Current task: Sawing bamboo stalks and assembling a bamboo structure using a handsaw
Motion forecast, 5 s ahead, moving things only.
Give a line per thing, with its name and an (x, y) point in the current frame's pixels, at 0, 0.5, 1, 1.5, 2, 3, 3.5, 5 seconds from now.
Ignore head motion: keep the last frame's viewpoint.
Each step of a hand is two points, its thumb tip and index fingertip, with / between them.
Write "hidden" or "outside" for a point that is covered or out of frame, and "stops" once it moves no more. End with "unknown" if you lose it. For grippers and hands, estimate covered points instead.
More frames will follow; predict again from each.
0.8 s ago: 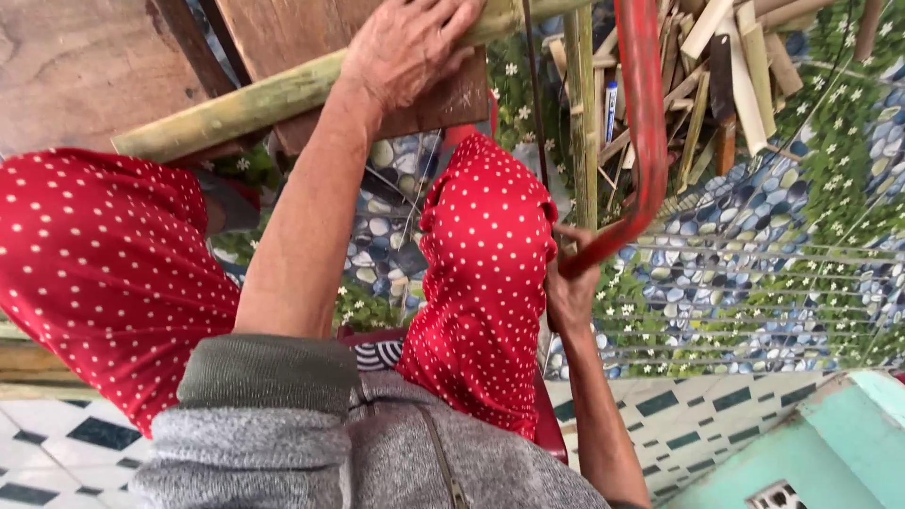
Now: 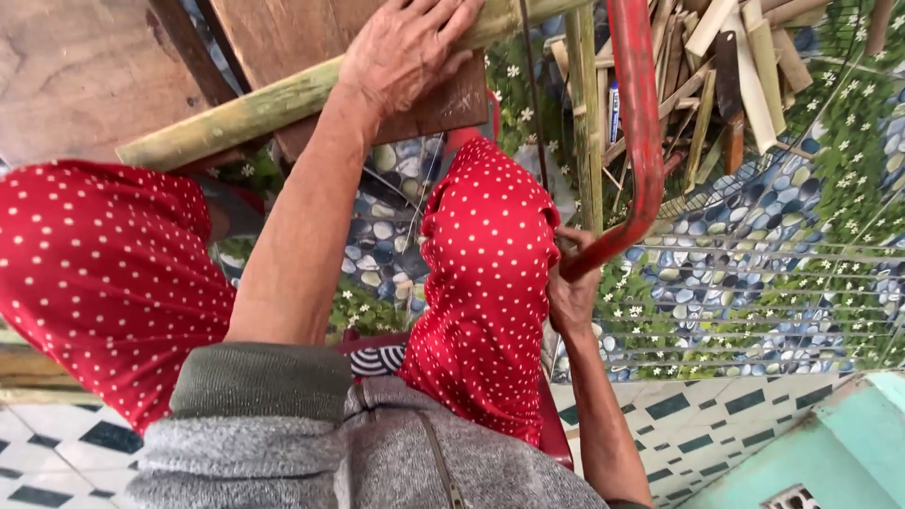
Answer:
red bow saw: (642, 120) (587, 50) (621, 65) (647, 115) (586, 49) (637, 126) (584, 41) (607, 35)
right hand: (552, 241)/(558, 229) (522, 110)/(534, 91) (533, 171)/(544, 159) (544, 239)/(553, 223) (523, 112)/(532, 95) (550, 264)/(557, 247) (523, 106)/(535, 90) (520, 140)/(539, 116)

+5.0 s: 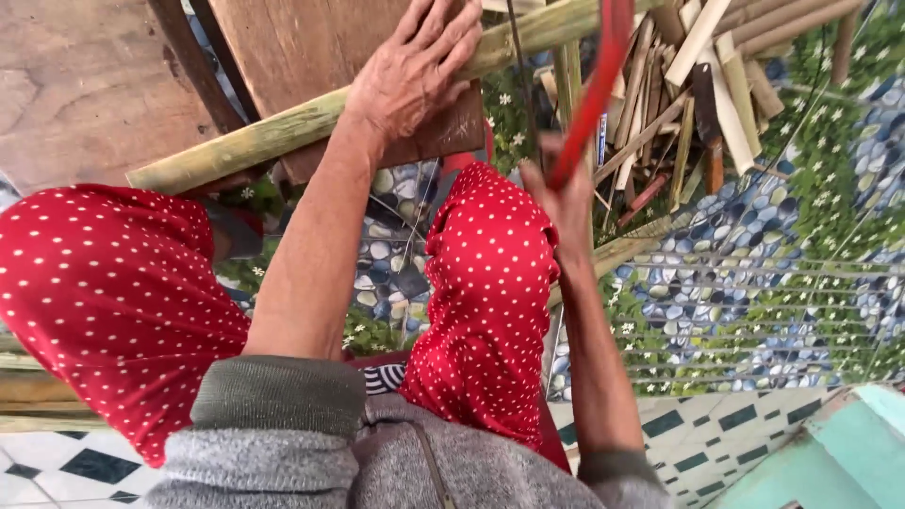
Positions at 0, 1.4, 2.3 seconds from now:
red bow saw: (604, 73) (792, 204) (718, 200)
right hand: (523, 166)/(539, 144) (612, 271)/(632, 270) (627, 87)/(685, 46)

